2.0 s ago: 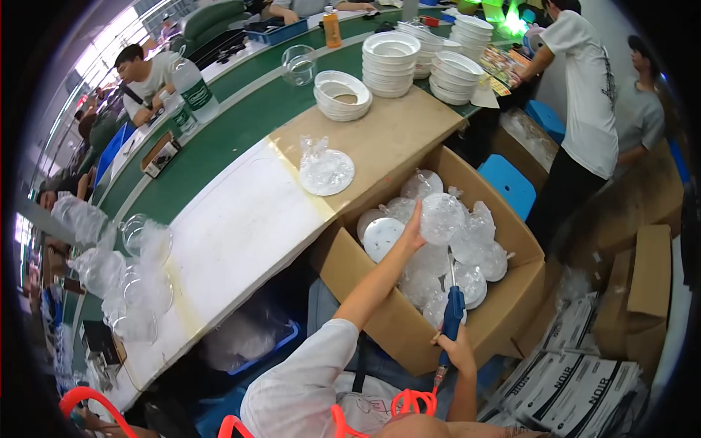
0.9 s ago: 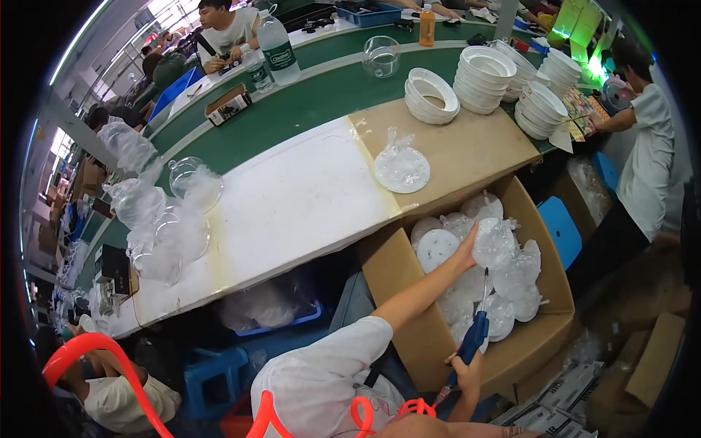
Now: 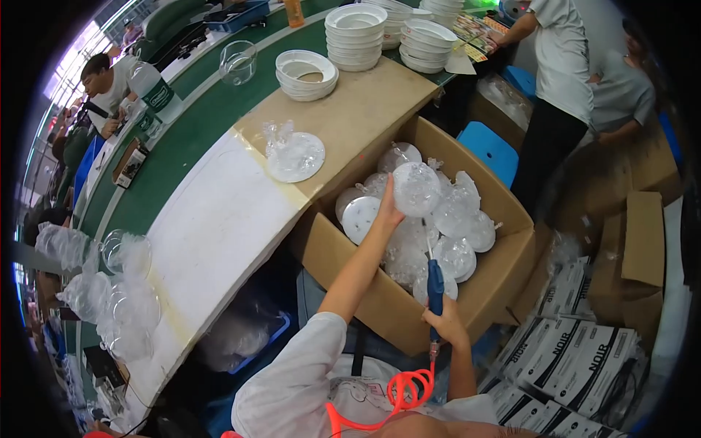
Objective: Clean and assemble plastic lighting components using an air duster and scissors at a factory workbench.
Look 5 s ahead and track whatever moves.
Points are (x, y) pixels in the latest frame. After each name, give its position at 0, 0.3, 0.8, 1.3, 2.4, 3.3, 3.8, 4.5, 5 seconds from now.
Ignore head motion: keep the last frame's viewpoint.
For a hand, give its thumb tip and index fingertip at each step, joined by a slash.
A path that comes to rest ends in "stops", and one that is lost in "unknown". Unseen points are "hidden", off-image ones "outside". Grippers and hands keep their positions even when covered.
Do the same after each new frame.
blue air duster gun with coiled hose: (436, 287) (422, 289) (443, 283) (425, 292) (419, 297) (403, 292) (402, 292) (407, 296) (423, 293)
clear plastic cross ornament on white disc: (417, 189) (413, 190) (414, 194) (413, 192) (410, 192) (399, 187) (405, 187) (411, 190) (427, 194)
left hand: (388, 171)/(411, 169) (386, 172)/(409, 171) (391, 173)/(413, 175) (389, 172)/(414, 175) (384, 174)/(405, 172) (378, 169)/(398, 168) (381, 169)/(401, 169) (390, 170)/(413, 169) (404, 175)/(423, 173)
right hand: (425, 310)/(428, 304) (415, 314)/(419, 307) (430, 308)/(432, 301) (418, 315)/(422, 304) (407, 321)/(412, 313) (391, 310)/(393, 309) (389, 309)/(390, 309) (393, 315)/(395, 311) (407, 314)/(410, 309)

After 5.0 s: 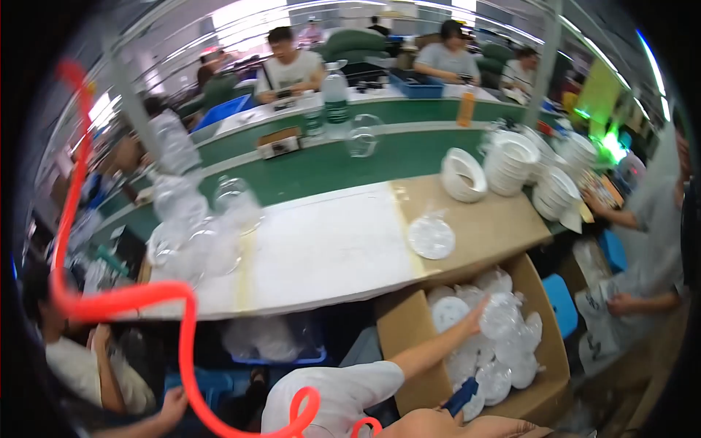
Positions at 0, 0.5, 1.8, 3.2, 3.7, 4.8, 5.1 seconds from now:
blue air duster gun with coiled hose: (461, 396) (460, 388) (468, 399) (475, 406) (482, 414) (453, 379) (443, 343)
clear plastic cross ornament on white disc: (499, 318) (496, 313) (490, 311) (493, 302) (384, 254) (378, 228) (378, 228)
left hand: (489, 295)/(505, 299) (484, 289)/(499, 295) (482, 295)/(490, 299) (473, 277)/(491, 286) (342, 225)/(361, 228) (334, 214)/(336, 209) (312, 215)/(308, 205)
right hand: (439, 408)/(442, 405) (438, 405)/(442, 401) (449, 414)/(452, 410) (455, 420)/(458, 412) (464, 423)/(468, 413) (447, 377)/(425, 390) (457, 286)/(457, 285)

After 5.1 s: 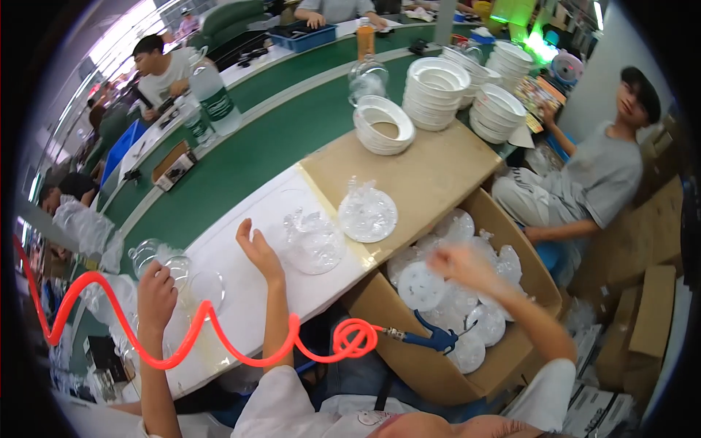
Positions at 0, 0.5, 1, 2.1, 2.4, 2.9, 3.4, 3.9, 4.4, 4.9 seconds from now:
clear plastic cross ornament on white disc: (367, 212) (367, 212) (367, 212) (367, 212) (367, 212) (367, 212) (367, 212) (404, 205) (380, 199) (346, 225)
stack of white plastic base rings: (383, 124) (387, 125) (447, 158) (337, 237) (341, 229) (319, 221) (336, 241) (334, 241) (335, 242) (349, 244)
white plastic base ring: hidden hidden hidden (274, 287) (133, 374) stops
left hand: (256, 232)/(249, 221) (288, 228)/(294, 225) (317, 261)/(312, 251) (251, 282)/(243, 264) (353, 279)/(330, 238) (326, 261)/(314, 244) (351, 268)/(344, 253) (345, 277)/(343, 261) (346, 277)/(295, 239) (356, 269)/(303, 230)
right hand: (434, 263)/(434, 259) (398, 120)/(399, 121) (476, 202)/(478, 188) (351, 284)/(342, 270) (343, 284)/(331, 263) (405, 190)/(396, 170) (414, 184)/(409, 167) (409, 193)/(413, 182) (398, 177)/(405, 166) (356, 198)/(361, 186)

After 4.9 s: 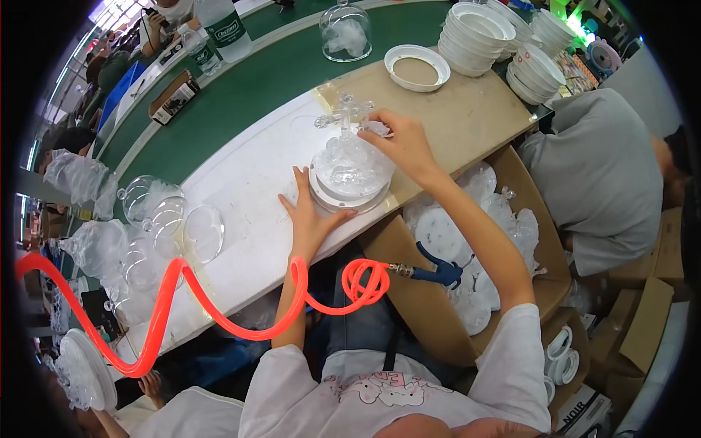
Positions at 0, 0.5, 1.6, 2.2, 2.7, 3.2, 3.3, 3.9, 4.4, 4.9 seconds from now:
left hand: (356, 212)/(298, 168) (358, 215)/(305, 173) (357, 216)/(309, 171) (356, 217)/(311, 172) (355, 217)/(311, 172) (354, 215)/(310, 173) (354, 215)/(310, 173) (361, 212)/(310, 172) (349, 217)/(321, 191) (345, 214)/(312, 186)
right hand: (362, 133)/(367, 120) (351, 148)/(357, 132) (354, 153)/(360, 137) (360, 154)/(366, 138) (356, 154)/(363, 139) (358, 151)/(365, 135) (357, 150)/(365, 134) (359, 149)/(363, 133) (358, 148)/(364, 135) (358, 142)/(362, 128)

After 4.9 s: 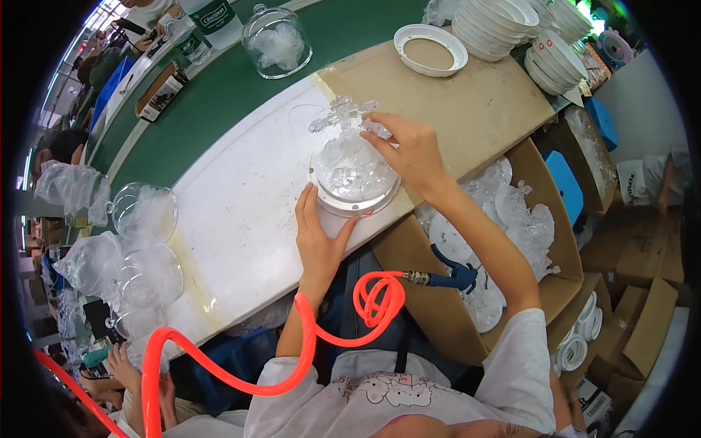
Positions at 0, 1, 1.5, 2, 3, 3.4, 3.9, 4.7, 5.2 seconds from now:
clear plastic cross ornament on white disc: (355, 163) (346, 167) (343, 167) (343, 167) (340, 173) (345, 161) (347, 167) (360, 156) (357, 167)
left hand: (354, 216)/(316, 187) (347, 213)/(315, 189) (344, 212)/(322, 195) (340, 214)/(336, 200) (340, 218)/(330, 210) (363, 223)/(292, 177) (365, 220)/(290, 184) (373, 219)/(307, 191) (362, 217)/(298, 179)
right hand: (368, 136)/(372, 119) (355, 138)/(359, 124) (356, 143)/(361, 127) (353, 140)/(357, 123) (355, 153)/(361, 138) (362, 134)/(372, 125) (362, 143)/(372, 131) (388, 132)/(396, 124) (373, 139)/(379, 125)

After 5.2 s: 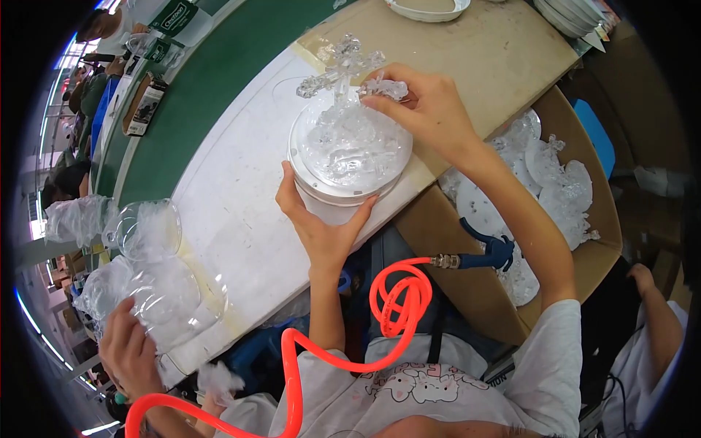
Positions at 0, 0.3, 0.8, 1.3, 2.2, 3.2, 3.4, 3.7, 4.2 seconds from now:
clear plastic cross ornament on white disc: (355, 140) (351, 142) (348, 147) (350, 148) (346, 148) (345, 150) (343, 146) (345, 140) (299, 165)
stack of white plastic base rings: (348, 160) (347, 162) (351, 167) (352, 166) (349, 166) (349, 164) (348, 159) (351, 152) (309, 173)
thin clear plastic bag: hidden hidden hidden hidden (334, 13) (334, 13) (334, 13) (334, 13) (452, 31)
left hand: (373, 196)/(286, 166) (369, 198)/(286, 168) (370, 200)/(290, 169) (370, 200)/(293, 166) (372, 200)/(292, 168) (372, 197)/(304, 166) (366, 199)/(301, 171) (366, 196)/(302, 172) (323, 214)/(258, 205)
right hand: (369, 103)/(375, 85) (363, 104)/(367, 84) (353, 107)/(355, 85) (356, 108)/(357, 87) (363, 110)/(374, 93) (358, 123)/(361, 101) (365, 136)/(369, 100) (460, 104)/(480, 66) (430, 15)/outside

